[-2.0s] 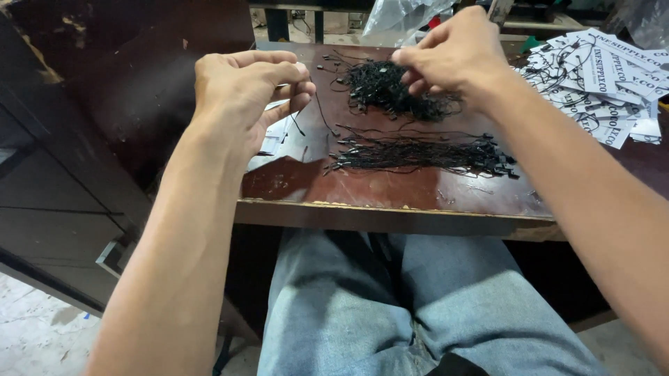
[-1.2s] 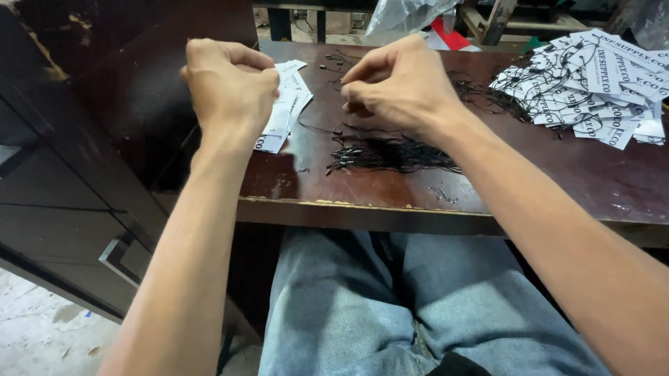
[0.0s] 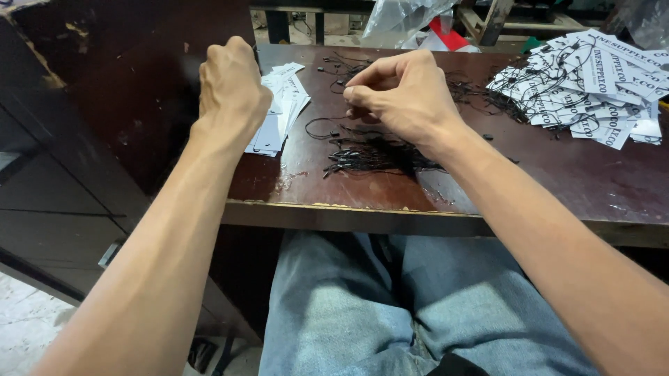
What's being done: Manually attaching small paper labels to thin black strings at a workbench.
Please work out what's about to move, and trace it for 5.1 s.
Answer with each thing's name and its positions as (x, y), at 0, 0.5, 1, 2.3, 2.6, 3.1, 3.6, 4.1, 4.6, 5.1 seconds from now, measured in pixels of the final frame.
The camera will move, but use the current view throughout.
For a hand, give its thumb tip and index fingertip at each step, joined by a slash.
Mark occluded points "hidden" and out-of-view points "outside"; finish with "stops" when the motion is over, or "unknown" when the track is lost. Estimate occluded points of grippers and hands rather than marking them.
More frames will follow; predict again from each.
white printed paper label: hidden hidden (311, 97) (355, 88) (357, 88) (345, 103) (336, 126) (362, 136) (373, 131) (385, 101)
thin black string: (316, 120) (313, 122) (326, 124) hidden hidden hidden (359, 80) (355, 89) (355, 89) (343, 84)
left hand: (232, 89)/(250, 89) (246, 92)/(259, 79) (278, 89)/(297, 113) (337, 101)/(349, 102) (333, 110)/(338, 119) (360, 101)/(355, 84) (362, 80)/(364, 67) (362, 104)/(358, 91) (357, 89)/(352, 82) (352, 71)/(348, 73)
right hand: (343, 94)/(342, 95) (338, 92)/(338, 98) (339, 97)/(337, 103) (357, 90)/(353, 97) (352, 66)/(355, 90) (355, 91)/(365, 95) (351, 81)/(354, 90) (354, 84)/(356, 91) (358, 82)/(359, 84) (417, 113)/(416, 101)

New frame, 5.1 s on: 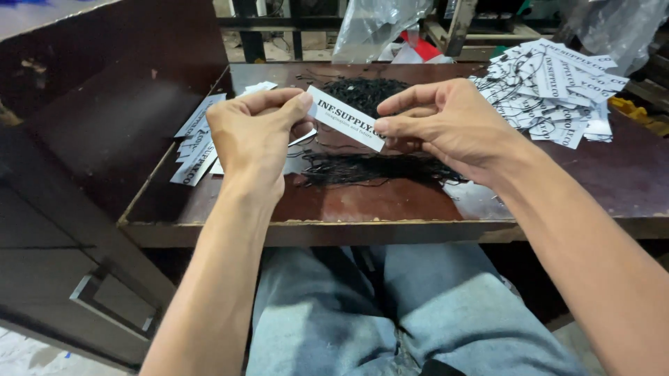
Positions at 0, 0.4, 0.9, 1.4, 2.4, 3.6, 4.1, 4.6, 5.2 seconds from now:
white printed paper label: (346, 118) (381, 104) (392, 92) (398, 82) (409, 82) (482, 41) (597, 45) (590, 54) (612, 44)
thin black string: (305, 104) hidden hidden hidden (338, 96) (433, 49) hidden hidden hidden
left hand: (313, 92)/(309, 94) (336, 86)/(333, 87) (340, 86)/(334, 84) (342, 93)/(331, 93) (293, 77)/(284, 81) (308, 84)/(305, 83) (379, 100)/(364, 97) (213, 119)/(218, 119) (276, 140)/(268, 128)
right hand: (375, 129)/(376, 117) (411, 120)/(411, 108) (423, 116)/(423, 100) (435, 100)/(435, 83) (451, 99)/(449, 83) (507, 81)/(509, 69) (617, 64)/(630, 57) (597, 70)/(615, 83) (467, 89)/(470, 87)

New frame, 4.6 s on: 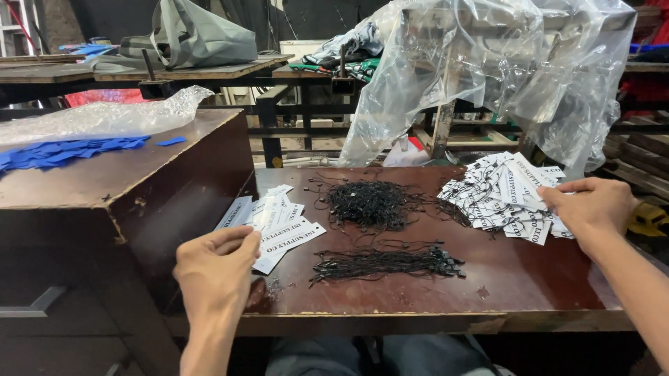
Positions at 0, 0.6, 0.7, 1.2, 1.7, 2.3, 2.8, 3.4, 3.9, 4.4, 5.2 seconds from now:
thin black string: hidden hidden hidden (365, 207) (359, 218) (351, 226) (329, 214) (320, 207) (303, 214) (287, 212) (344, 229)
left hand: (256, 235)/(258, 233) (296, 243)/(289, 233) (293, 239)/(286, 230) (301, 227)/(300, 217) (356, 210)/(360, 221) (353, 213)/(353, 227) (326, 202)/(326, 205) (311, 197)/(312, 193) (296, 208)/(292, 204) (274, 205)/(268, 203) (338, 236)/(346, 227)
right hand: (540, 185)/(555, 195) (438, 204)/(441, 201) (406, 208)/(409, 202) (365, 202)/(359, 199) (365, 212)/(362, 211) (350, 234)/(354, 231) (353, 243)/(347, 224) (354, 243)/(328, 228) (365, 215)/(359, 209) (402, 209)/(395, 201) (332, 204)/(329, 214)

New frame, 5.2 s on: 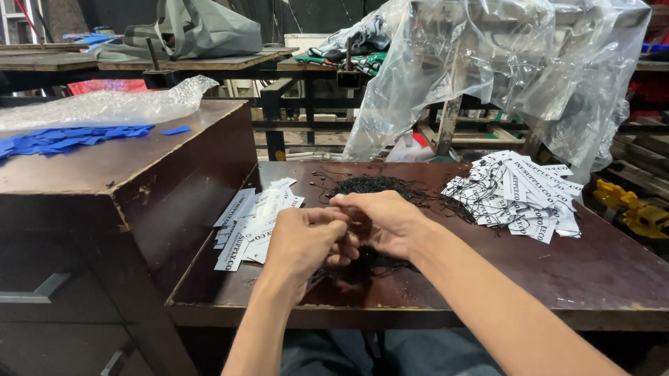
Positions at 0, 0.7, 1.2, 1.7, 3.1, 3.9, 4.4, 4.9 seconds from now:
white printed paper label: hidden hidden (303, 213) (305, 218) (348, 253) (364, 258) (380, 255) (374, 261)
thin black string: (348, 222) (359, 213) (351, 217) (359, 214) (368, 221) (367, 223) (366, 221) (360, 224)
left hand: (343, 229)/(351, 221) (303, 220)/(304, 206) (304, 220)/(301, 199) (304, 213)/(314, 197) (359, 217)/(354, 210) (361, 232)/(362, 217) (368, 231)/(364, 221) (361, 236)/(357, 226)
right hand: (337, 197)/(334, 207) (360, 198)/(359, 197) (357, 208)/(353, 212) (367, 204)/(360, 208) (362, 223)/(359, 222) (361, 228)/(354, 228) (362, 225)/(355, 228) (355, 229)/(351, 231)

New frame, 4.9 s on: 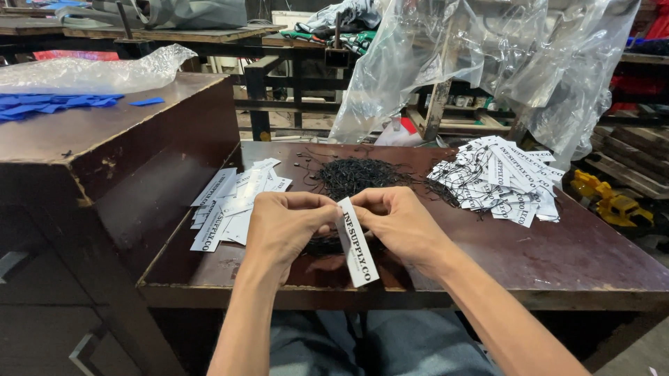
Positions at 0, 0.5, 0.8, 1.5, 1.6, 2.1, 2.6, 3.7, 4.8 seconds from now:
white printed paper label: (356, 241) (332, 214) (326, 205) (344, 197) (348, 197) (365, 191) (382, 189) (456, 175) (518, 167)
thin black string: (343, 204) (306, 190) (299, 184) (308, 187) (309, 184) (315, 181) (347, 179) hidden hidden
left hand: (344, 215)/(340, 206) (312, 197)/(304, 185) (298, 193)/(296, 185) (294, 190)/(291, 182) (292, 190)/(290, 183) (284, 189)/(283, 180) (274, 191)/(272, 183) (308, 193)/(301, 194) (288, 211)/(288, 207)
right hand: (338, 208)/(334, 211) (350, 203)/(350, 203) (325, 238)/(340, 205) (347, 223)/(356, 196) (350, 221)/(360, 197) (368, 217)/(381, 196) (382, 217)/(397, 194) (462, 194)/(469, 176) (436, 190)/(436, 183)

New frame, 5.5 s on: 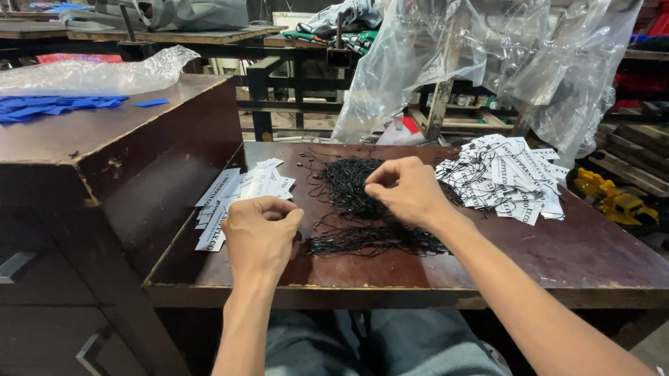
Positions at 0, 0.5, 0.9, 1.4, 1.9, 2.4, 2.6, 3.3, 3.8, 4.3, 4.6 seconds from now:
white printed paper label: hidden hidden hidden hidden hidden hidden hidden (288, 212) (297, 200) (303, 203) (312, 211)
thin black string: (365, 192) (333, 192) (334, 206) (336, 204) (367, 192) (379, 184) (373, 186) (359, 201) (357, 206) stops
left hand: (295, 218)/(297, 212) (331, 182)/(337, 191) (336, 199)/(325, 190) (335, 212)/(325, 194) (325, 231)/(323, 207) (290, 202)/(292, 191) (278, 201)/(272, 182) (278, 184)/(291, 189) (299, 210)/(296, 196) (300, 210)/(303, 187) (322, 198)/(326, 180)
right hand: (363, 191)/(364, 186) (330, 195)/(333, 191) (328, 211)/(330, 208) (341, 187)/(334, 194) (385, 175)/(380, 177) (387, 168)/(382, 174) (376, 178)/(374, 179) (362, 192)/(362, 187) (359, 199)/(359, 195) stops

